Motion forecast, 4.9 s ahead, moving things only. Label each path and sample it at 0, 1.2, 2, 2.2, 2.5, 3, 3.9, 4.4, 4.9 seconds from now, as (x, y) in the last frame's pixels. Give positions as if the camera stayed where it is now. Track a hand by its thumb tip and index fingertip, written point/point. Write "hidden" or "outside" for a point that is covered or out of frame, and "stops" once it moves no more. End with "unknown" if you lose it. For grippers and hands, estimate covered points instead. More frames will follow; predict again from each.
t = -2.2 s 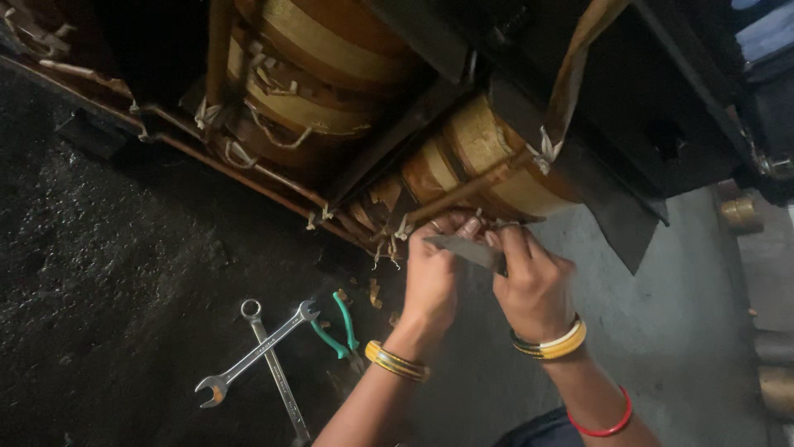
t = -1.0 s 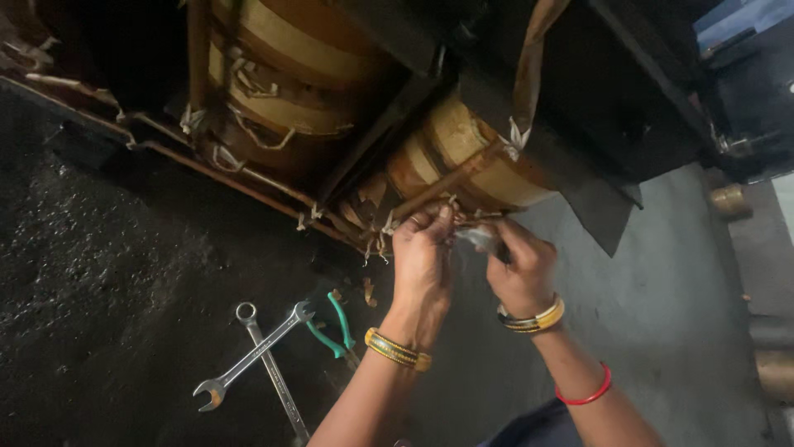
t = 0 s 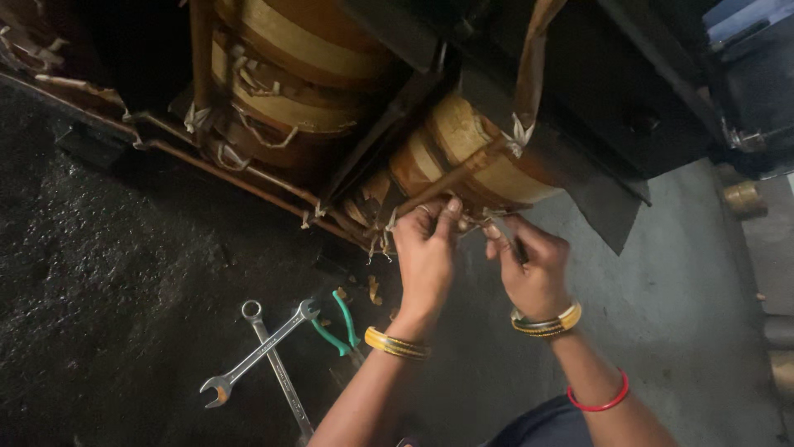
steel knife with dark handle: (509, 236) (516, 245) (499, 224) (499, 222) (492, 228) (497, 228) (499, 226) (511, 230) (507, 228)
left hand: (455, 207)/(461, 229) (459, 216)/(474, 217) (458, 221)/(466, 212) (457, 223)/(451, 216) (459, 224)/(451, 217) (450, 219)/(438, 206) (459, 217)/(445, 210) (454, 218)/(458, 220) (455, 219)/(461, 217)
right hand: (492, 230)/(490, 222) (492, 228)/(487, 232) (478, 222)/(477, 204) (477, 224)/(479, 210) (474, 225)/(475, 214) (473, 228)/(477, 219) (480, 230)/(477, 214) stops

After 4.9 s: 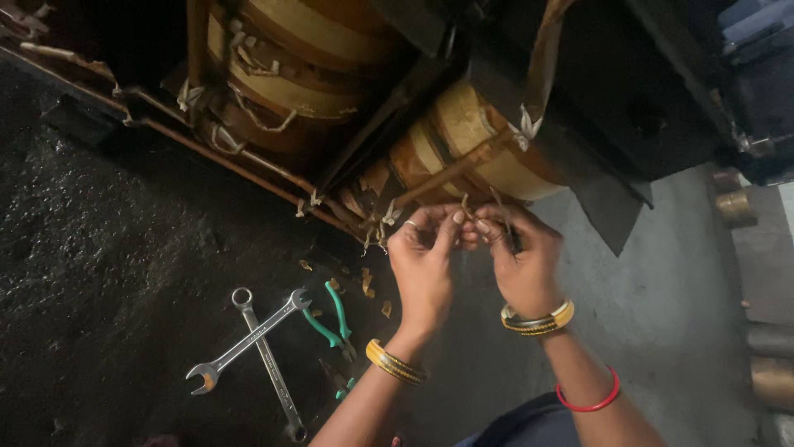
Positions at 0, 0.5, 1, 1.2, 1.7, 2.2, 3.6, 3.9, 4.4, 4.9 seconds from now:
steel knife with dark handle: (509, 226) (520, 228) (511, 230) (510, 230) (513, 215) (474, 223) (487, 231) (497, 217) (463, 225) (457, 245)
left hand: (457, 214)/(463, 212) (465, 218)/(463, 212) (455, 217)/(463, 209) (462, 215)/(463, 208) (461, 216)/(461, 204) (457, 217)/(463, 205) (469, 214)/(475, 206) (476, 228)/(475, 211) stops
right hand: (484, 222)/(484, 212) (485, 224)/(484, 221) (482, 224)/(485, 216) (479, 227)/(480, 217) (472, 213)/(472, 210) (473, 225)/(482, 201) (479, 219)/(486, 207) (478, 221)/(483, 207) (511, 227)/(488, 204) (497, 225)/(493, 223)

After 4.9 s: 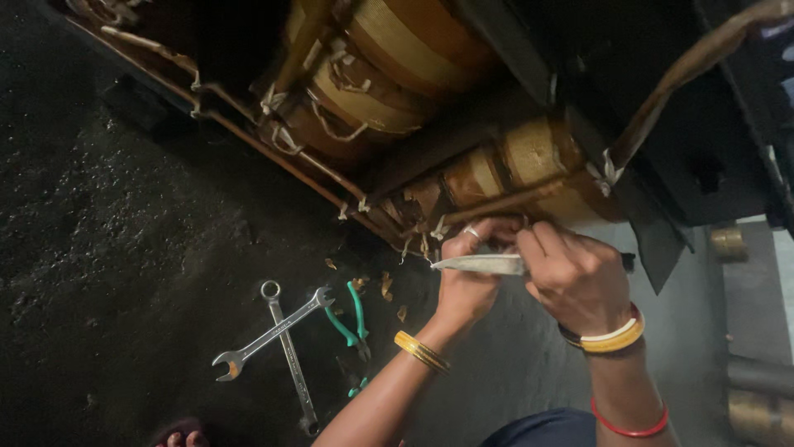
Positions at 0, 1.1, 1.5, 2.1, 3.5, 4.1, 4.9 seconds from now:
steel knife with dark handle: (496, 264) (552, 269) (549, 256) (571, 262) (537, 262) (579, 261) (535, 246)
left hand: (515, 247)/(516, 224) (519, 246)/(514, 242) (525, 246)/(512, 238) (513, 235)/(519, 240) (516, 224)/(519, 230) (514, 226)/(522, 238) (512, 237)/(512, 225)
right hand: (540, 251)/(537, 249) (552, 264)/(557, 245) (535, 251)/(535, 236) (540, 245)/(535, 239) (545, 252)/(537, 226) (535, 247)/(543, 235) (554, 263)/(552, 253)

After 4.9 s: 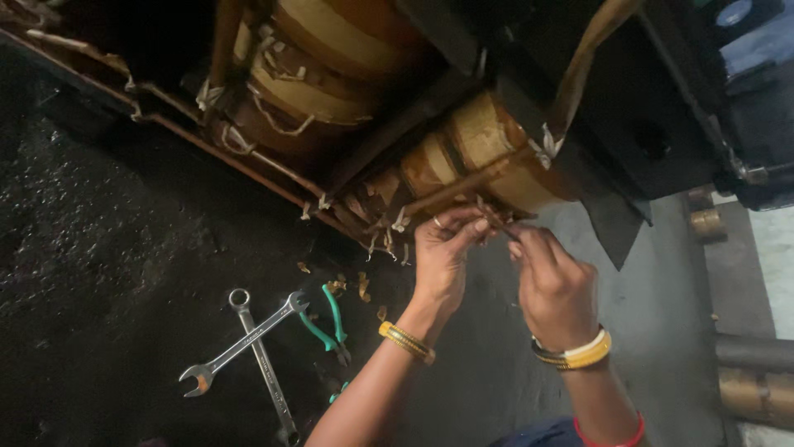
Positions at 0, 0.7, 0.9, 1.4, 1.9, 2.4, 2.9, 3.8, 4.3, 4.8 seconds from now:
steel knife with dark handle: (504, 227) (508, 231) (505, 227) (505, 229) (517, 235) (501, 220) (507, 235) (522, 218) (520, 221) (518, 224)
right hand: (524, 242)/(520, 231) (514, 237)/(521, 234) (526, 240)/(523, 231) (519, 237)/(523, 227) (519, 239)/(522, 230) (523, 242)/(519, 235) (522, 242)/(521, 232) (501, 228)/(503, 215) (542, 249)/(518, 246) (519, 239)/(523, 238)

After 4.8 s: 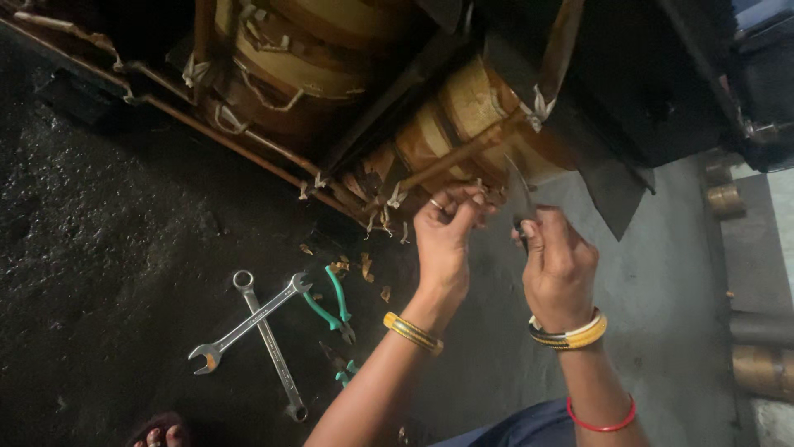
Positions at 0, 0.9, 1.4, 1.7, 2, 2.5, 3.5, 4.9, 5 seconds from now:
steel knife with dark handle: (521, 201) (511, 207) (507, 206) (499, 214) (508, 207) (509, 212) (528, 197) (527, 190) (524, 190)
left hand: (477, 199)/(480, 191) (472, 186)/(475, 181) (470, 180)/(475, 180) (474, 179)/(474, 181) (486, 196)/(474, 175) (470, 202)/(461, 204) (464, 206)/(472, 191) (479, 188)/(484, 189) (478, 189)/(481, 190)
right hand: (522, 217)/(527, 215) (491, 202)/(500, 183) (509, 197)/(506, 194) (518, 203)/(506, 192) (521, 201)/(509, 186) (507, 196)/(510, 185) (505, 191)/(508, 186) (498, 188)/(500, 184) (497, 189)/(499, 181)

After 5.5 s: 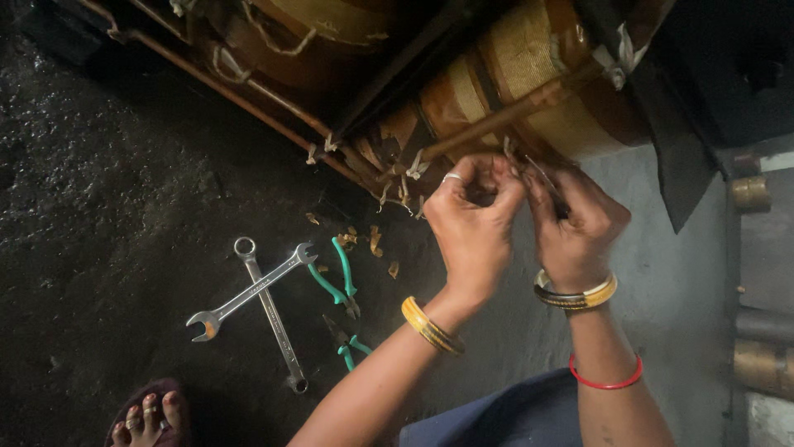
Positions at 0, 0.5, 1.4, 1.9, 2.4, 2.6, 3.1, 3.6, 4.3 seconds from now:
steel knife with dark handle: (551, 189) (552, 185) (576, 172) (562, 181) (550, 186) (550, 194) (544, 191) (496, 232) (572, 196)
left hand: (510, 173)/(505, 170) (521, 180)/(506, 161) (517, 175)/(518, 166) (507, 168)/(506, 161) (514, 173)/(513, 169) (511, 171)/(514, 165) (507, 172)/(508, 167) (517, 172)/(511, 171) (478, 180)/(499, 162)
right hand: (531, 172)/(538, 161) (535, 175)/(538, 162) (536, 176)/(536, 173) (528, 175)/(532, 168) (534, 181)/(538, 176) (534, 183)/(538, 170) (522, 177)/(534, 171) (499, 207)/(520, 201) (528, 187)/(525, 179)

